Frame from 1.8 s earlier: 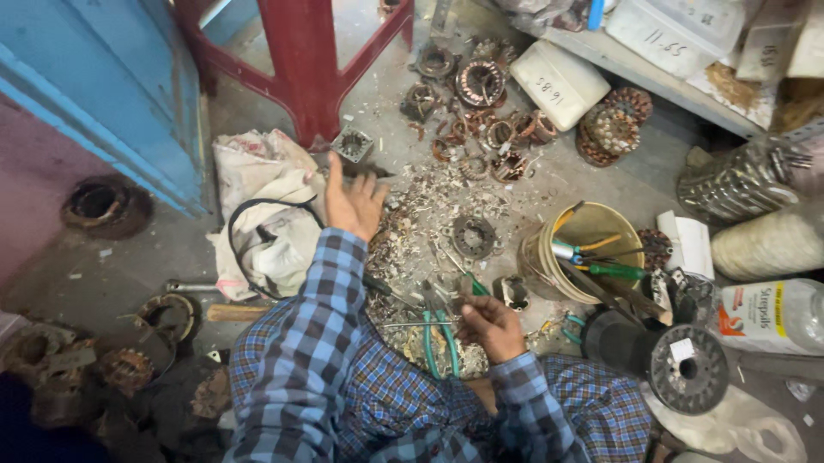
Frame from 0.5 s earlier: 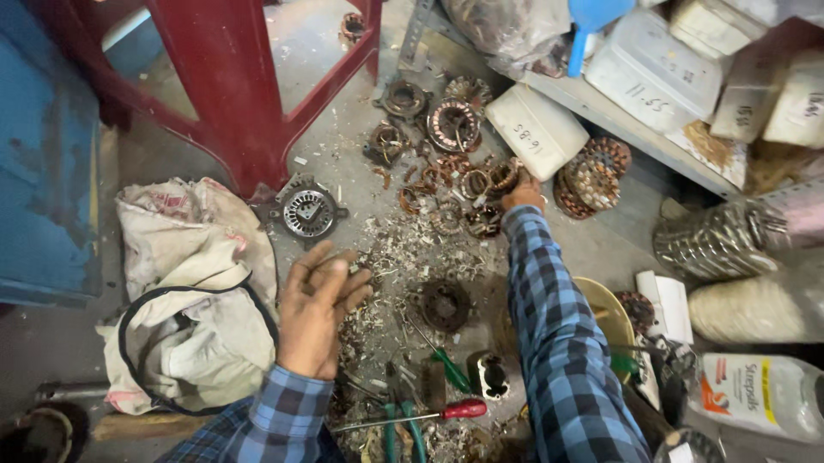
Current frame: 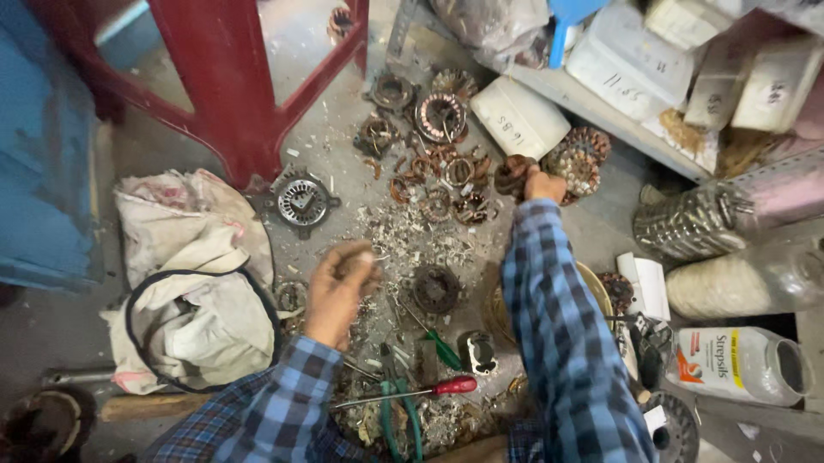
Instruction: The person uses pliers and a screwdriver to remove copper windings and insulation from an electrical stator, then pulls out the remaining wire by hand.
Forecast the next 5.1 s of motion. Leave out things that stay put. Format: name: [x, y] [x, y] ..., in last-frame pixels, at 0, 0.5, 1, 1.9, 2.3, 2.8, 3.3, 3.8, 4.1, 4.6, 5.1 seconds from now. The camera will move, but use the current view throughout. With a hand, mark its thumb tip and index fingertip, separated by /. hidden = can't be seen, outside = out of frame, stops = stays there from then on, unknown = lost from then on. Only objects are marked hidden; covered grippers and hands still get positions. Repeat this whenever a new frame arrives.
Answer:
stator with copper windings: [516, 176] [391, 338] [367, 348] [337, 334] [316, 329] [298, 330] [299, 328] [294, 324] [288, 329] [282, 310] [266, 312]
red-handled screwdriver: [417, 394] [417, 394] [421, 418] [435, 460] [391, 436] [412, 428] [424, 448] [402, 439] [396, 441] outside [375, 460]
left hand: [370, 261]/[370, 249] [349, 284]/[400, 282] [338, 296]/[364, 299] [304, 285]/[330, 281] [281, 282]/[305, 279] [260, 286]/[288, 277] [257, 288]/[285, 277] [253, 276]/[289, 268] [250, 276]/[287, 269] [245, 271]/[276, 258] [226, 277]/[258, 263]
right hand: [535, 168]/[541, 174] [433, 345]/[413, 345] [458, 418]/[454, 403] outside/[461, 459] outside/[411, 449] outside/[441, 430] outside/[423, 439] outside/[422, 433] outside/[410, 430] outside/[344, 446] outside/[397, 447]

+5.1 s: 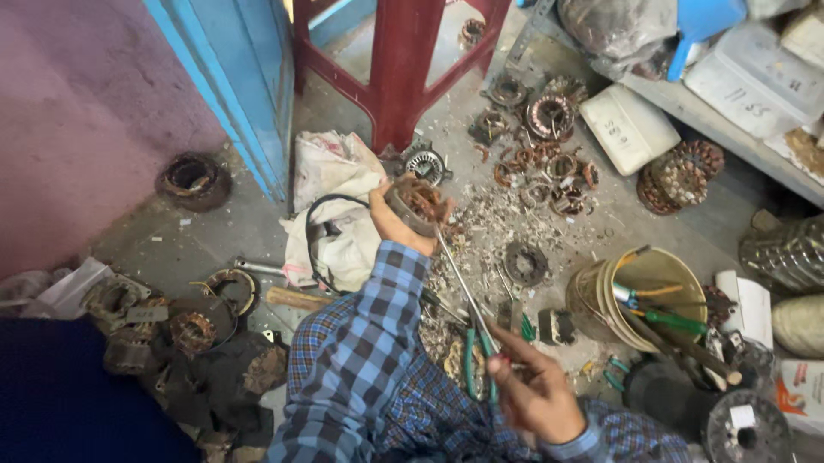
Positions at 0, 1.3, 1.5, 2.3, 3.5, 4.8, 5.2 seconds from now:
stator with copper windings: [416, 205] [409, 199] [435, 210] [440, 217] [422, 209] [423, 206] [412, 202]
red-handled screwdriver: [479, 322] [438, 313] [486, 315] [501, 320] [462, 311] [469, 317] [445, 303]
left hand: [383, 185]/[406, 178] [366, 181]/[394, 169] [395, 184]/[436, 182] [418, 188]/[436, 191] [395, 183]/[417, 184] [378, 175]/[420, 168] [382, 180]/[405, 174]
right hand: [493, 365]/[490, 326] [439, 346]/[443, 318] [496, 351]/[493, 322] [516, 366]/[515, 330] [465, 358]/[469, 323] [475, 352]/[476, 313] [444, 332]/[446, 300]

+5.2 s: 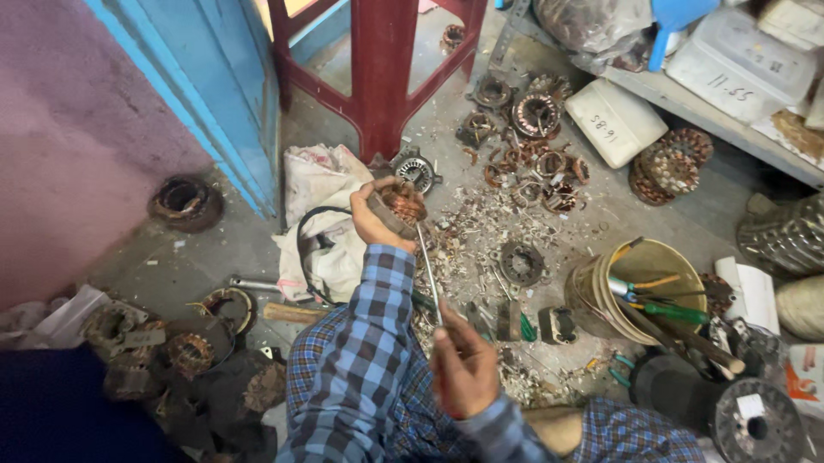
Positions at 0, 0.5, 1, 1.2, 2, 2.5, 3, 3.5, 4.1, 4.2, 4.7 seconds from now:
stator with copper windings: [399, 208] [416, 218] [419, 216] [422, 217] [411, 212] [425, 210] [419, 213] [411, 219] [430, 224] [430, 223] [456, 250]
red-handled screwdriver: [436, 306] [468, 319] [482, 334] [487, 333] [471, 323] [454, 318] [431, 311] [479, 330] [480, 328] [480, 323] [504, 274]
left hand: [369, 188]/[390, 181] [379, 190]/[410, 189] [391, 192]/[410, 185] [393, 192]/[414, 184] [379, 195]/[399, 183] [399, 198]/[417, 187] [380, 193]/[404, 181] [379, 194]/[401, 177] [398, 202]/[422, 183] [398, 201]/[422, 181] [420, 216]/[449, 214]
right hand: [436, 335]/[438, 303] [476, 366]/[475, 320] [503, 367]/[483, 327] [512, 362]/[489, 328] [478, 361]/[474, 316] [448, 340]/[452, 301] [419, 323]/[430, 286] [496, 375]/[497, 333] [494, 374]/[490, 335] [495, 371]/[492, 329] [483, 283]/[485, 268]

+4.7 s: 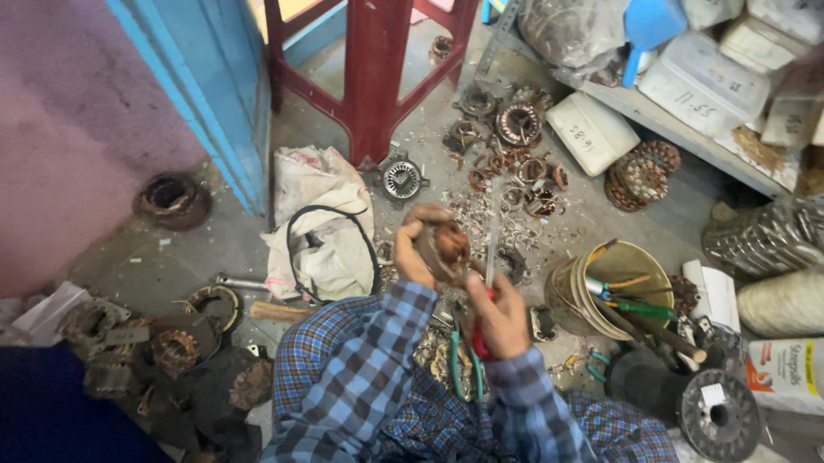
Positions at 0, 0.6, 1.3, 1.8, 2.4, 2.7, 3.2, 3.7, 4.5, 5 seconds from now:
stator with copper windings: [444, 250] [413, 228] [420, 232] [406, 220] [406, 224] [409, 228] [408, 226] [410, 226] [413, 225] [416, 231]
red-handled screwdriver: [489, 273] [470, 302] [506, 333] [483, 311] hidden hidden hidden hidden [553, 321] [544, 326]
left hand: [410, 216]/[437, 214] [374, 205]/[404, 199] [397, 204]/[415, 203] [382, 200]/[402, 197] [381, 200]/[401, 196] [386, 202]/[405, 199] [384, 201]/[403, 197] [385, 200]/[403, 196] [392, 203]/[412, 201] [394, 200]/[409, 202]
right hand: [470, 281]/[471, 268] [490, 343]/[489, 307] [536, 356]/[508, 334] [481, 366]/[472, 333] [504, 373]/[496, 334] [504, 369]/[497, 326] [508, 366]/[500, 329] [514, 367]/[504, 329] [502, 363]/[486, 341] [483, 362]/[470, 336]

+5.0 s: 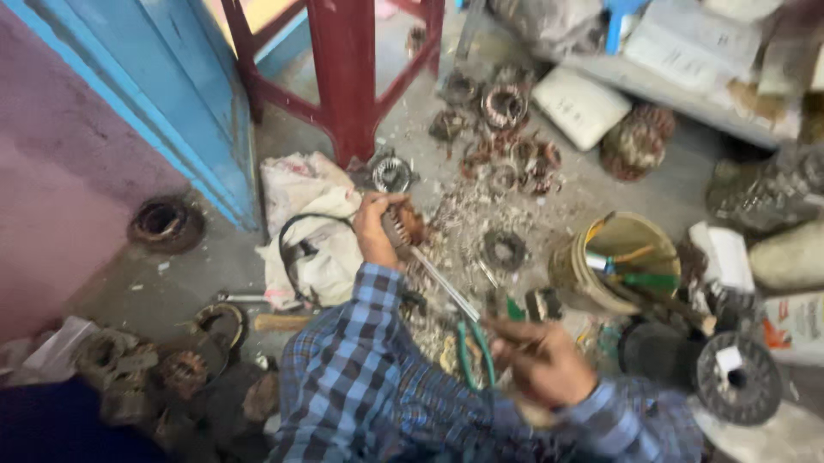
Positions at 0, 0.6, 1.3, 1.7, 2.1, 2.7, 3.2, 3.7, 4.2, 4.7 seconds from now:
stator with copper windings: [403, 228] [389, 217] [389, 210] [381, 216] [401, 217] [412, 224] [431, 230] [440, 240] [434, 249] [415, 244]
red-handled screwdriver: [474, 315] [411, 303] [425, 302] [477, 263] [490, 279] [493, 288] stops
teal-handled pliers: [471, 347] [471, 347] [471, 347] [471, 347] [471, 347] [461, 333] [496, 295] [490, 292] [479, 309] [448, 299]
left hand: [377, 199]/[393, 199] [361, 194]/[376, 189] [363, 192]/[377, 188] [349, 193]/[368, 192] [364, 187]/[396, 197] [387, 192]/[407, 204] [408, 205]/[433, 203] [424, 219]/[430, 208] [420, 226]/[426, 216] [391, 220]/[411, 219]
right hand: [482, 351]/[468, 326] [411, 347]/[417, 314] [405, 333]/[412, 306] [473, 351]/[468, 314] [507, 352]/[509, 352] [460, 353]/[474, 346] [495, 327]/[494, 301] [486, 327]/[489, 297] [463, 329]/[481, 326] [440, 318]/[434, 322]

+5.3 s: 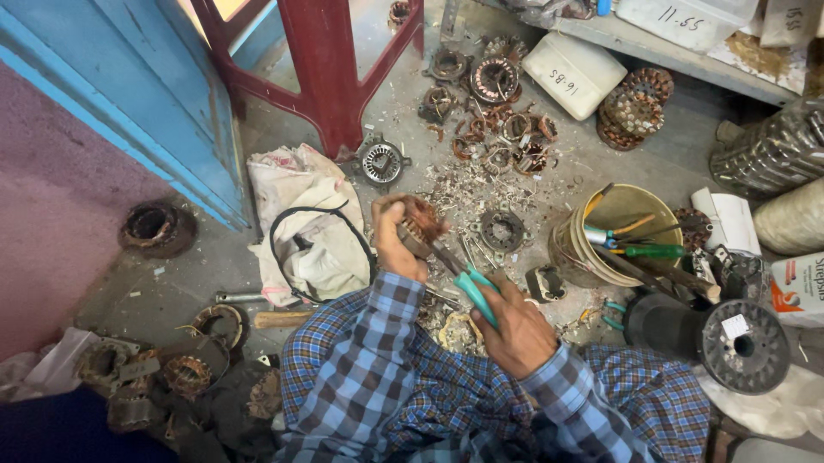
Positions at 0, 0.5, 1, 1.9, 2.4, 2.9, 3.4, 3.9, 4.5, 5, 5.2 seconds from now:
stator with copper windings: [417, 225] [421, 228] [412, 226] [433, 230] [412, 224] [431, 238] [430, 240] [411, 235] [415, 239] [405, 228] [418, 231]
teal-handled pliers: [469, 283] [452, 289] [453, 293] [471, 296] [473, 309] [476, 310] [474, 313] [461, 315] [459, 304] [461, 292] [467, 289]
left hand: [397, 209]/[402, 198] [397, 210]/[400, 199] [380, 204]/[395, 201] [384, 195]/[433, 195] [370, 206]/[392, 196] [404, 215]/[419, 212] [408, 219]/[420, 217] [377, 217]/[388, 212] [383, 221]/[394, 214] [368, 211]/[376, 204] [390, 213]/[402, 207]
right hand: [474, 314]/[473, 278] [437, 309]/[436, 316] [458, 319]/[461, 291] [473, 313]/[466, 304] [483, 335]/[480, 306] [473, 333]/[476, 311] [469, 331]/[461, 317] [449, 321]/[435, 310] [452, 324]/[449, 328] [462, 324]/[464, 302] [468, 315]/[474, 305]

